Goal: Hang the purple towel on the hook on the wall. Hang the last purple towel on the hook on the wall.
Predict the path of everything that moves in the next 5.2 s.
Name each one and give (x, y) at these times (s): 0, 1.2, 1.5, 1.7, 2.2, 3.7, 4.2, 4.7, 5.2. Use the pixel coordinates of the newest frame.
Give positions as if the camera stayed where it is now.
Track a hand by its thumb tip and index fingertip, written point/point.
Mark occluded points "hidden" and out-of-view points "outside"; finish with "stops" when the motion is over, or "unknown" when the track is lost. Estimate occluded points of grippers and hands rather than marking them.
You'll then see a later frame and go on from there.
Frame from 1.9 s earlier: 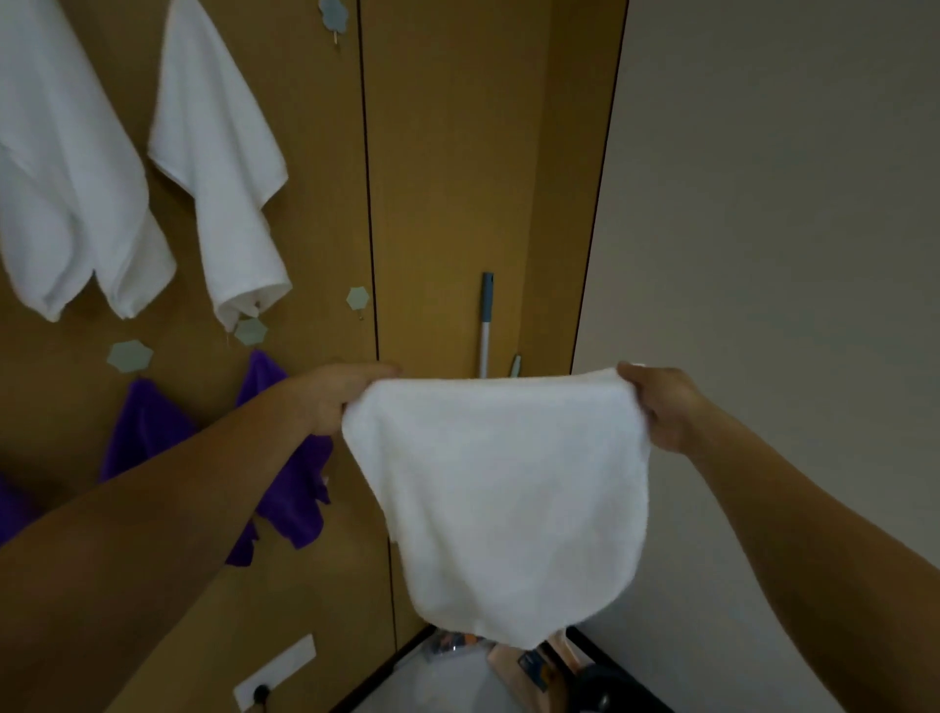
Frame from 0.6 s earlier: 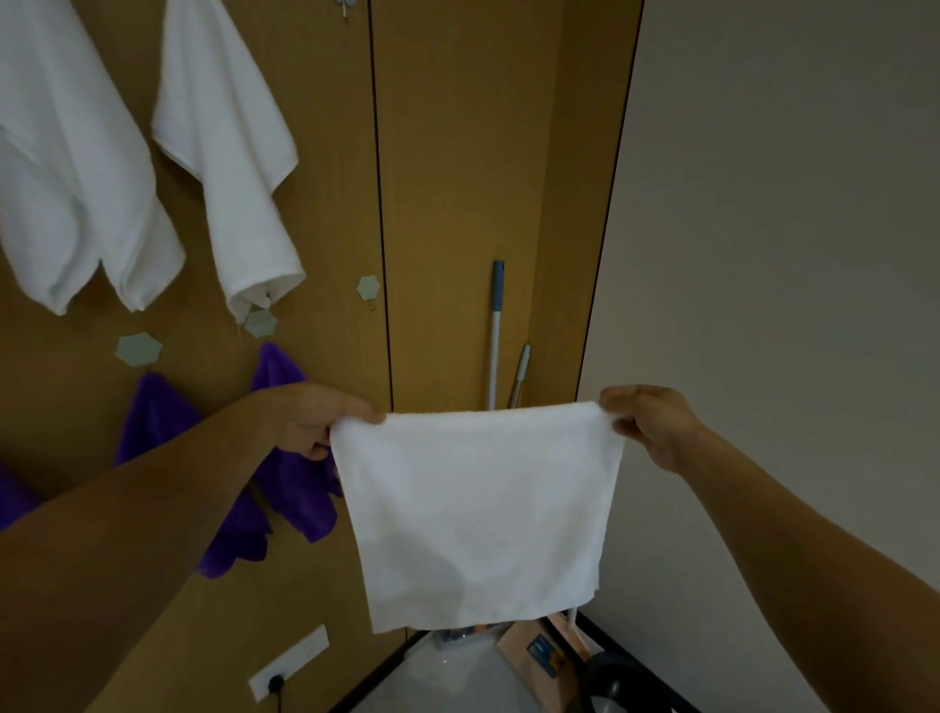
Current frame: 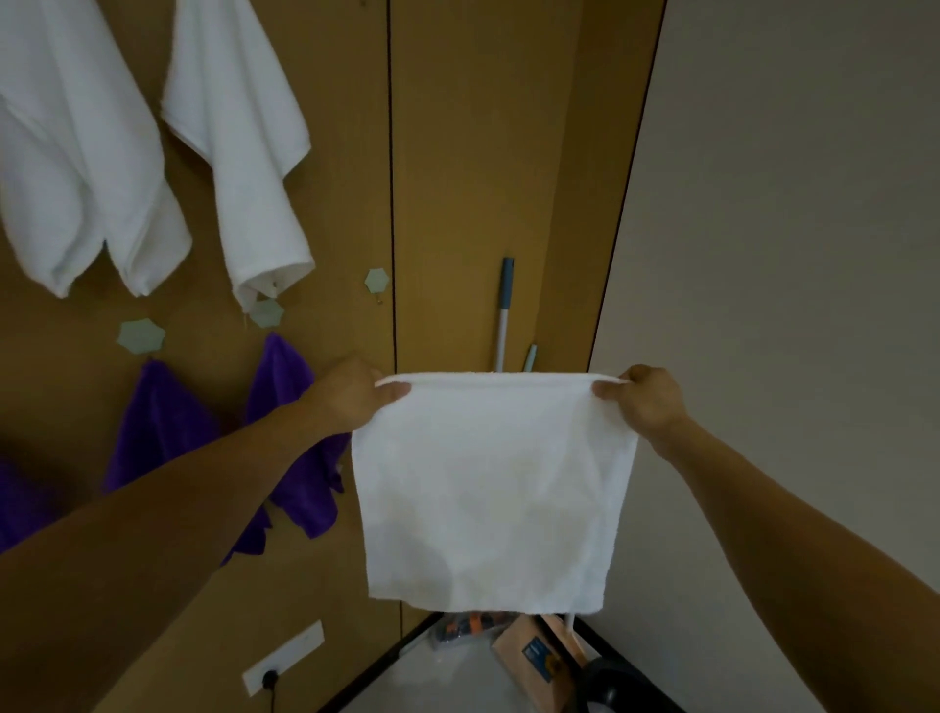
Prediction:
white towel: (492, 490) (439, 258) (410, 179) (395, 140) (386, 140) (413, 169) (404, 154) (395, 168) hidden
left hand: (407, 383)/(372, 409) (402, 153)/(393, 163) (373, 32)/(367, 46) outside outside (376, 59)/(373, 83) (379, 194)/(361, 193) (370, 412)/(330, 411) outside
right hand: (597, 386)/(610, 396) (463, 161)/(461, 182) (443, 69)/(444, 93) outside/(421, 20) (386, 5)/(401, 16) (377, 73)/(372, 87) (374, 198)/(387, 187) (391, 382)/(392, 376) outside

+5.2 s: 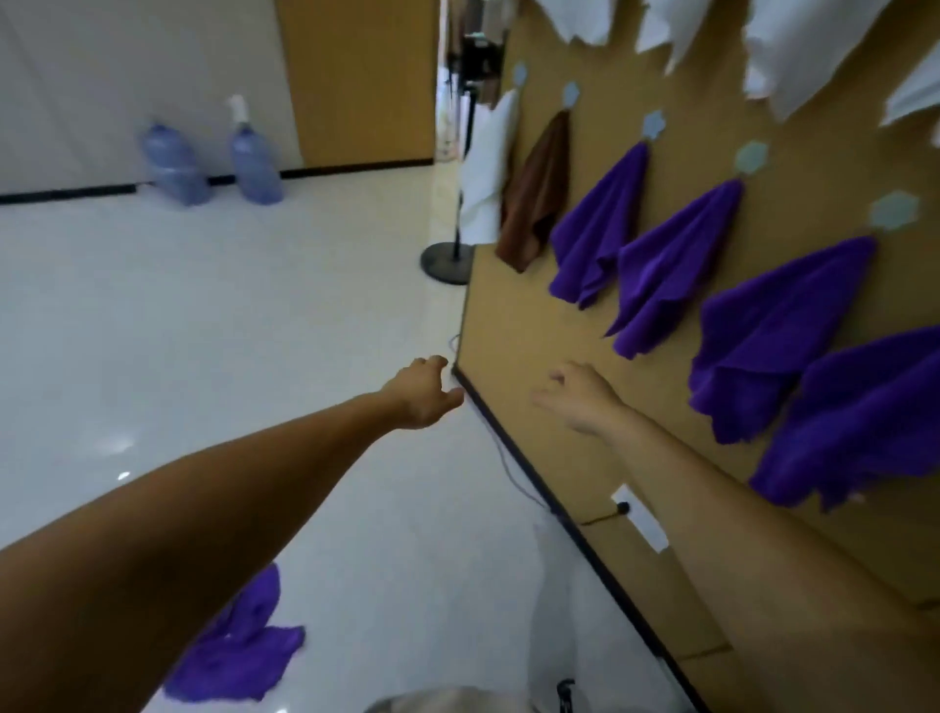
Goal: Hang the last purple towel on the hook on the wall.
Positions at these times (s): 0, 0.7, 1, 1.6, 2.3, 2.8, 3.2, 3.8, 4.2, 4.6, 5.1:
purple towel: (242, 647) (242, 647) (242, 647) (242, 647) (214, 576) (210, 406) (264, 308) (307, 243) (329, 257) (294, 254) (279, 253)
left hand: (461, 390)/(438, 361) (114, 558)/(75, 550) (93, 574)/(81, 573) (223, 656)/(216, 658) (216, 588)/(210, 563) (184, 367)/(203, 373) (229, 295)/(239, 285) (255, 81)/(285, 112) (259, 130)/(293, 152) (264, 209)/(310, 187) (275, 101)/(296, 120)
right hand: (524, 394)/(550, 377) (185, 519)/(208, 491) (144, 552)/(168, 536) (266, 638)/(276, 628) (208, 558)/(205, 553) (193, 397)/(213, 402) (283, 255)/(284, 272) (282, 170)/(301, 176) (324, 80)/(336, 108) (300, 154)/(315, 159) (303, 164)/(308, 171)

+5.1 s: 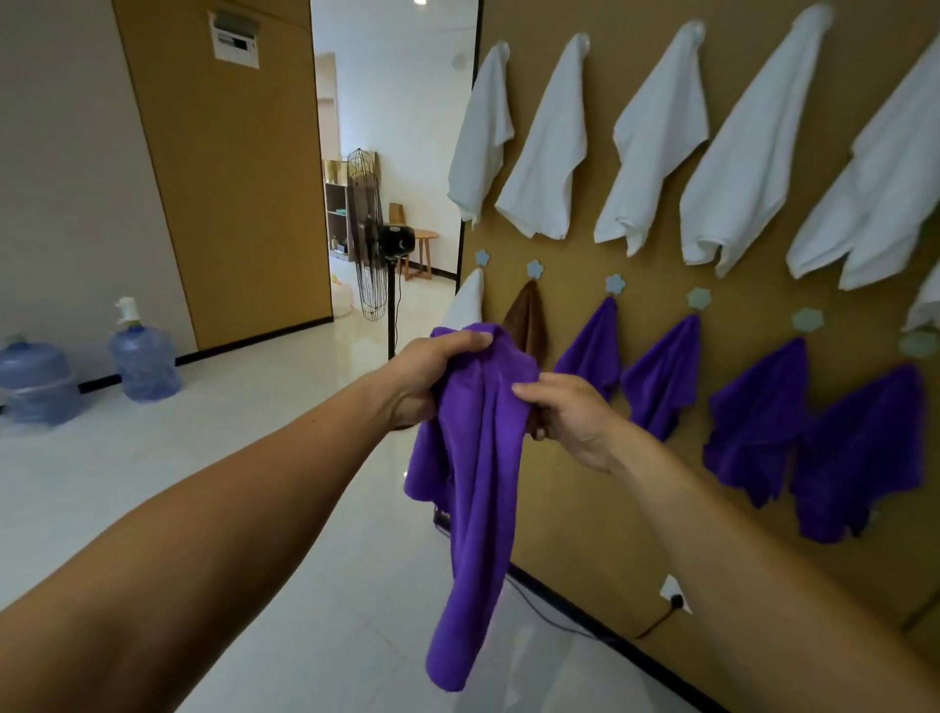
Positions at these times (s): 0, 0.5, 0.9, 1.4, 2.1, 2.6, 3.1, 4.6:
purple towel: (477, 470) (544, 475) (677, 550) (882, 647) outside outside outside outside
left hand: (496, 351)/(499, 359) (504, 390)/(483, 406) (590, 426)/(605, 403) (816, 503)/(781, 505) (830, 487)/(807, 473) (800, 426)/(815, 425) (783, 433)/(800, 418) (819, 476)/(824, 470)
right hand: (509, 390)/(510, 395) (632, 383)/(605, 383) (781, 446)/(762, 401) outside outside outside outside outside

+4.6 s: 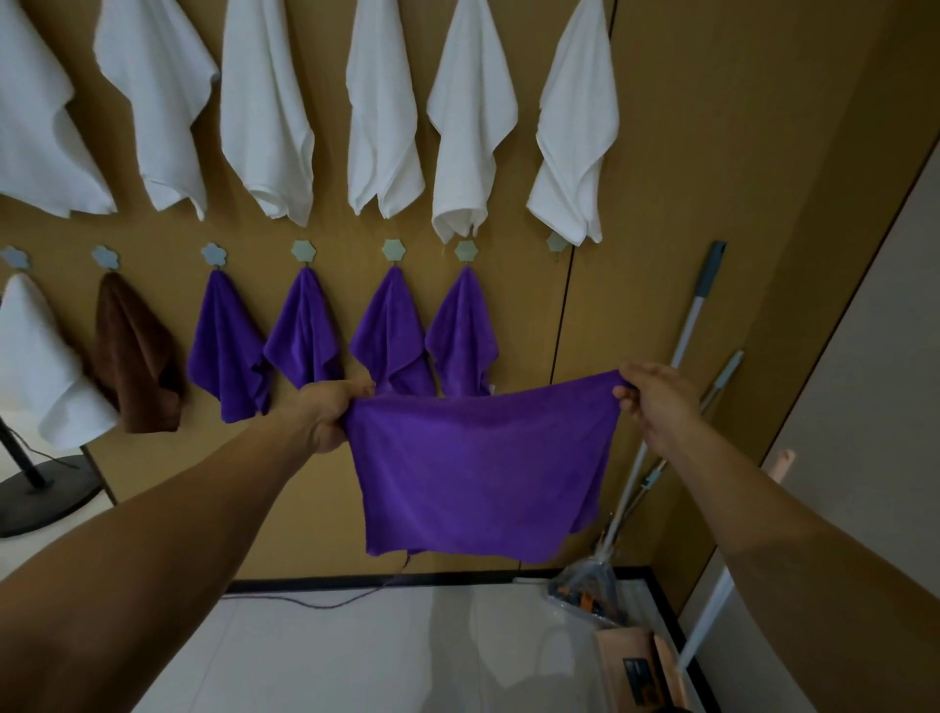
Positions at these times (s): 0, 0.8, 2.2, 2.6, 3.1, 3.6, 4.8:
purple towel: (477, 470) (518, 463) (560, 342) (559, 313) (557, 321) stops
left hand: (378, 395)/(382, 387) (445, 411)/(446, 399) (554, 292)/(545, 295) (540, 254)/(536, 261) (541, 285)/(538, 292) (548, 280)/(545, 267) (553, 286)/(541, 261)
right hand: (619, 366)/(622, 366) (633, 382)/(647, 361) (583, 290)/(588, 289) (580, 260)/(582, 266) (567, 274)/(580, 281) (562, 289)/(560, 271) (561, 291)/(565, 268)

